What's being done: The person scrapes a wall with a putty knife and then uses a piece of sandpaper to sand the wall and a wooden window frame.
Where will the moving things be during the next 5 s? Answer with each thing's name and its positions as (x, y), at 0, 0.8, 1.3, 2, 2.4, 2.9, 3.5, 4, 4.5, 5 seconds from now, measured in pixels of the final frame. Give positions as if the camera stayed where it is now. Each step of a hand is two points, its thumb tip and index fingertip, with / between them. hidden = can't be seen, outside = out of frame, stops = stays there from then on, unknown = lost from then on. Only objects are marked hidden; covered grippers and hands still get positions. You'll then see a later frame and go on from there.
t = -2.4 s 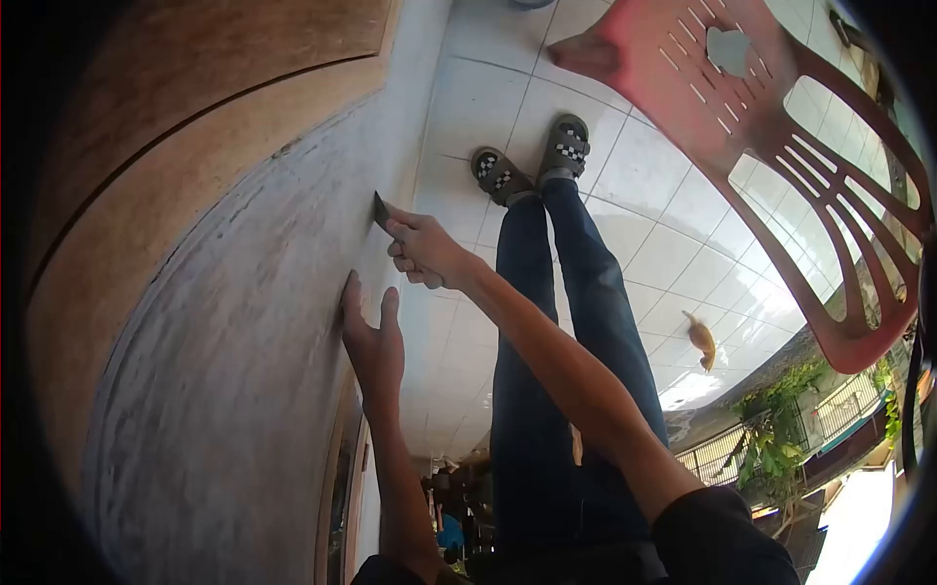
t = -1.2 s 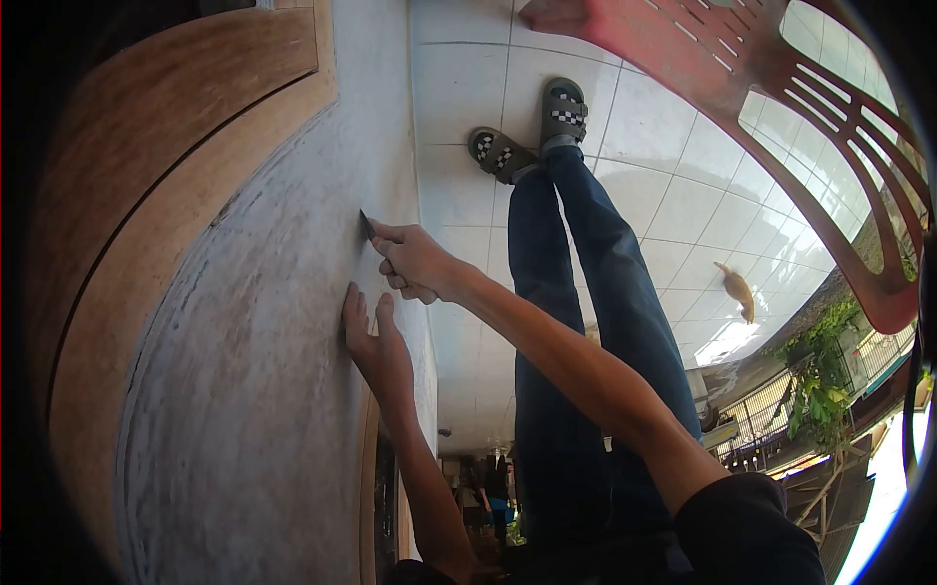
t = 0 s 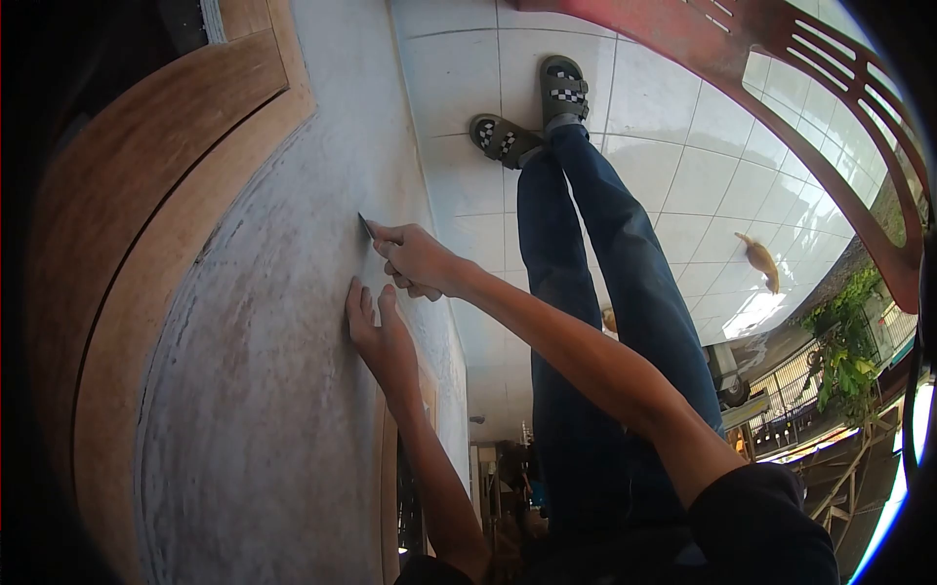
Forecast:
metal putty knife: (366, 227) (373, 214) (368, 227) (372, 216) (367, 232) (372, 210) (376, 208) (372, 237) (373, 218) (374, 220)
left hand: (384, 289)/(357, 279) (382, 288)/(358, 276) (387, 287)/(361, 278) (382, 284)/(359, 272) (382, 283)/(356, 273) (382, 281)/(358, 272) (383, 282)/(359, 269) (383, 276)/(355, 255) (365, 280)/(348, 234) (367, 286)/(348, 237)
right hand: (378, 245)/(368, 233) (378, 231)/(374, 221) (382, 244)/(372, 236) (380, 229)/(373, 230) (380, 248)/(369, 239) (382, 228)/(372, 217) (384, 229)/(374, 235) (390, 251)/(380, 255) (387, 238)/(372, 233) (389, 239)/(377, 239)

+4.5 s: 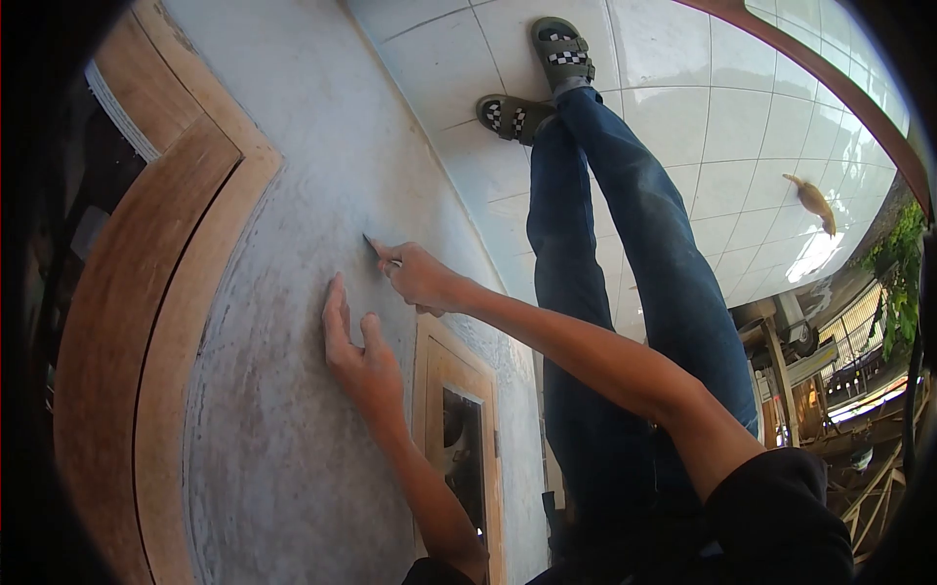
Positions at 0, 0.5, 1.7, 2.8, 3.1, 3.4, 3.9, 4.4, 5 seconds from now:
metal putty knife: (372, 247) (373, 248) (373, 253) (370, 266) (369, 263) (370, 267) (380, 242) (372, 267) (370, 264)
right hand: (387, 265)/(377, 260) (390, 267)/(383, 265) (389, 273)/(380, 262) (379, 289)/(380, 267) (381, 286)/(377, 265) (383, 289)/(376, 271) (389, 261)/(385, 258) (386, 278)/(380, 281) (384, 281)/(380, 277)

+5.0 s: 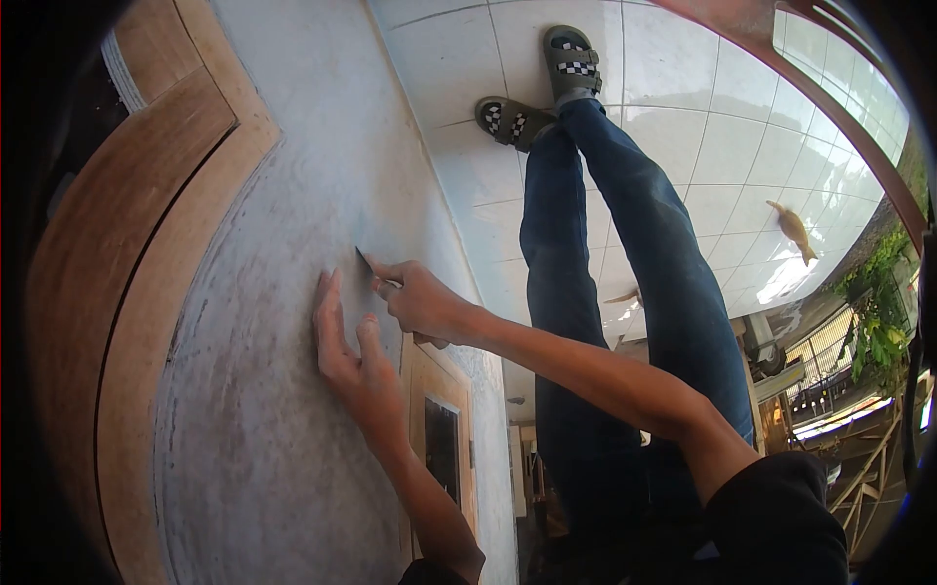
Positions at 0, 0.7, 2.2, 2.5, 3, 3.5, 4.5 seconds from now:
metal putty knife: (365, 262) (368, 240) (367, 245) (367, 247) (360, 247) (365, 217) (366, 228)
right hand: (381, 282)/(373, 276) (382, 263)/(381, 245) (382, 266)/(374, 263) (382, 267)/(373, 261) (373, 270)/(366, 259) (376, 234)/(373, 243) (376, 247)/(370, 238)

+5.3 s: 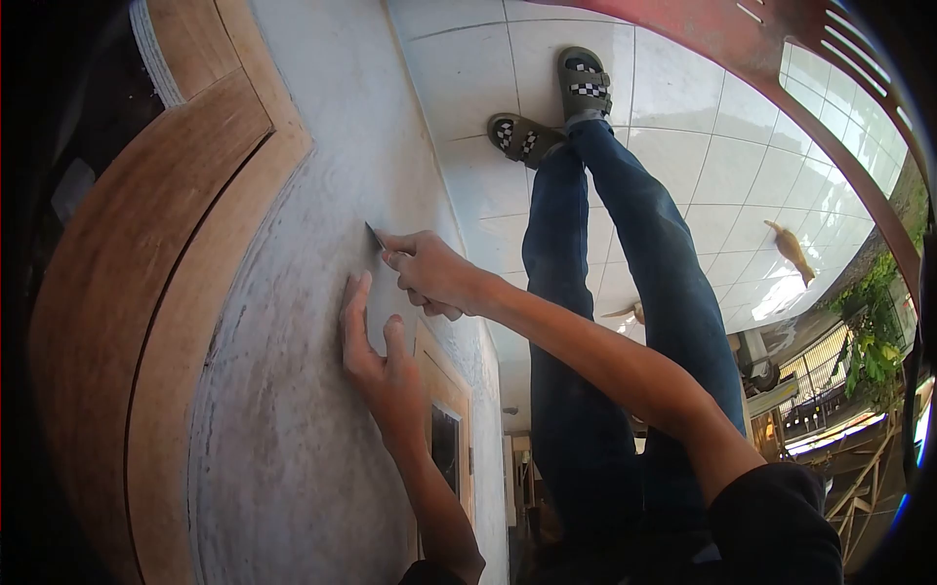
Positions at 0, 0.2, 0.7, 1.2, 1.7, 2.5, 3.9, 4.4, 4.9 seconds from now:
metal putty knife: (373, 238) (373, 216) (342, 219) (317, 202) (290, 279) (301, 228) (295, 275) (306, 251) (281, 326)
left hand: (387, 323)/(365, 279) (384, 326)/(360, 280) (391, 323)/(366, 277) (388, 306)/(364, 281) (396, 332)/(369, 309) (379, 333)/(343, 309) (388, 337)/(366, 305) (381, 332)/(370, 309) (401, 342)/(380, 320)
right hand: (393, 256)/(381, 255) (382, 233)/(375, 235) (359, 247)/(351, 224) (318, 249)/(328, 215) (310, 320)/(311, 274) (310, 260)/(315, 229) (307, 313)/(309, 262) (315, 290)/(323, 245) (299, 374)/(301, 307)

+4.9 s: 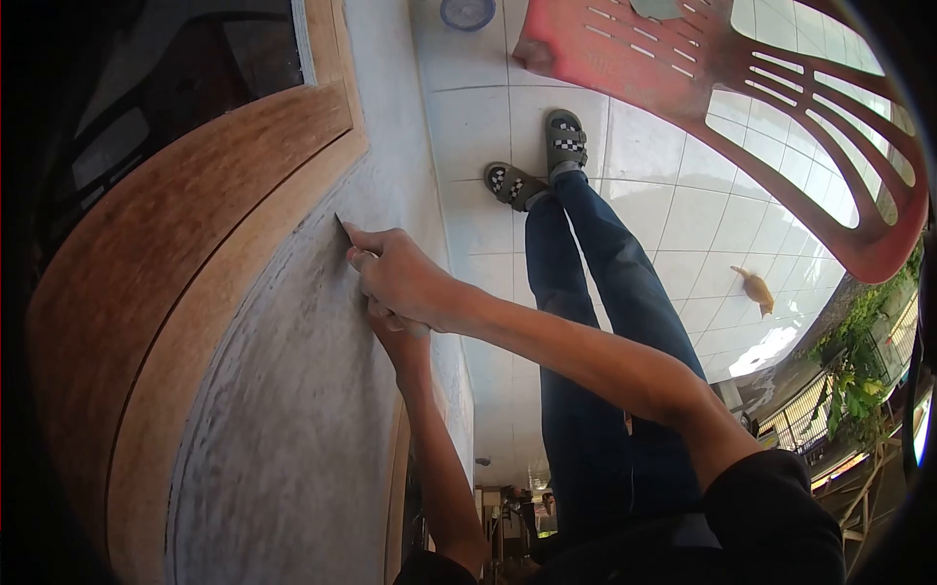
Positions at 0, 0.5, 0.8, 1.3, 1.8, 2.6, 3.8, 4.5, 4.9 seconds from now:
metal putty knife: (343, 230) (360, 192) (353, 224) (353, 222) (298, 313) (215, 505) outside outside outside
left hand: (407, 285)/(394, 271) (410, 303)/(385, 280) (414, 320)/(399, 294) (413, 333)/(391, 307) (412, 371)/(378, 345) outside outside unknown
right hand: (350, 254)/(353, 229) (367, 215)/(366, 195) (364, 249)/(362, 223) (357, 253)/(361, 226) (325, 359)/(312, 309) (258, 554)/(224, 477) outside outside outside

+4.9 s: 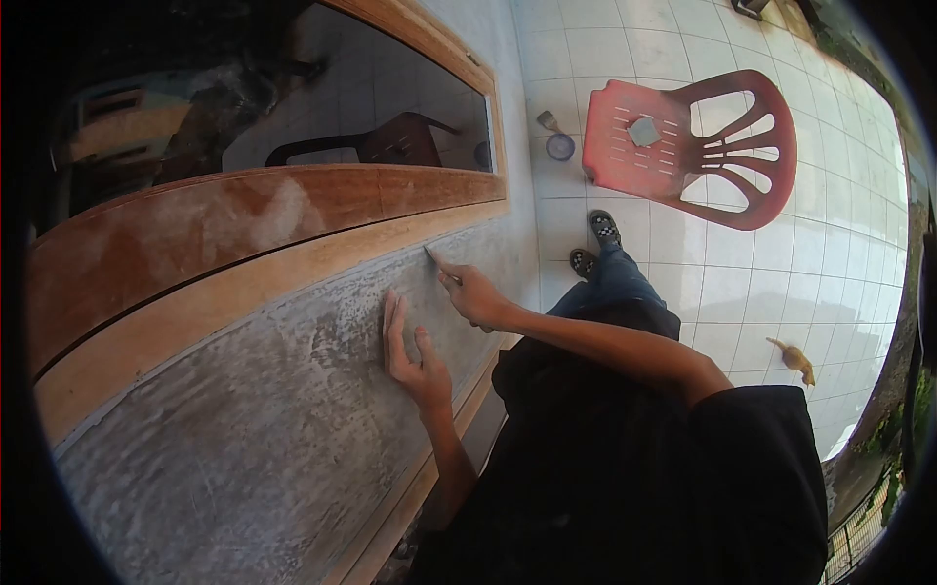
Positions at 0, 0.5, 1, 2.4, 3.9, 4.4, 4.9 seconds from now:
metal putty knife: (432, 257) (432, 264) (434, 262) (425, 263) (412, 258) (426, 262) (424, 270)
right hand: (445, 280)/(436, 254) (436, 276)/(432, 258) (437, 268)/(435, 259) (427, 272)/(424, 269) (412, 259)/(414, 255) (430, 266)/(429, 267) (425, 274)/(425, 270)

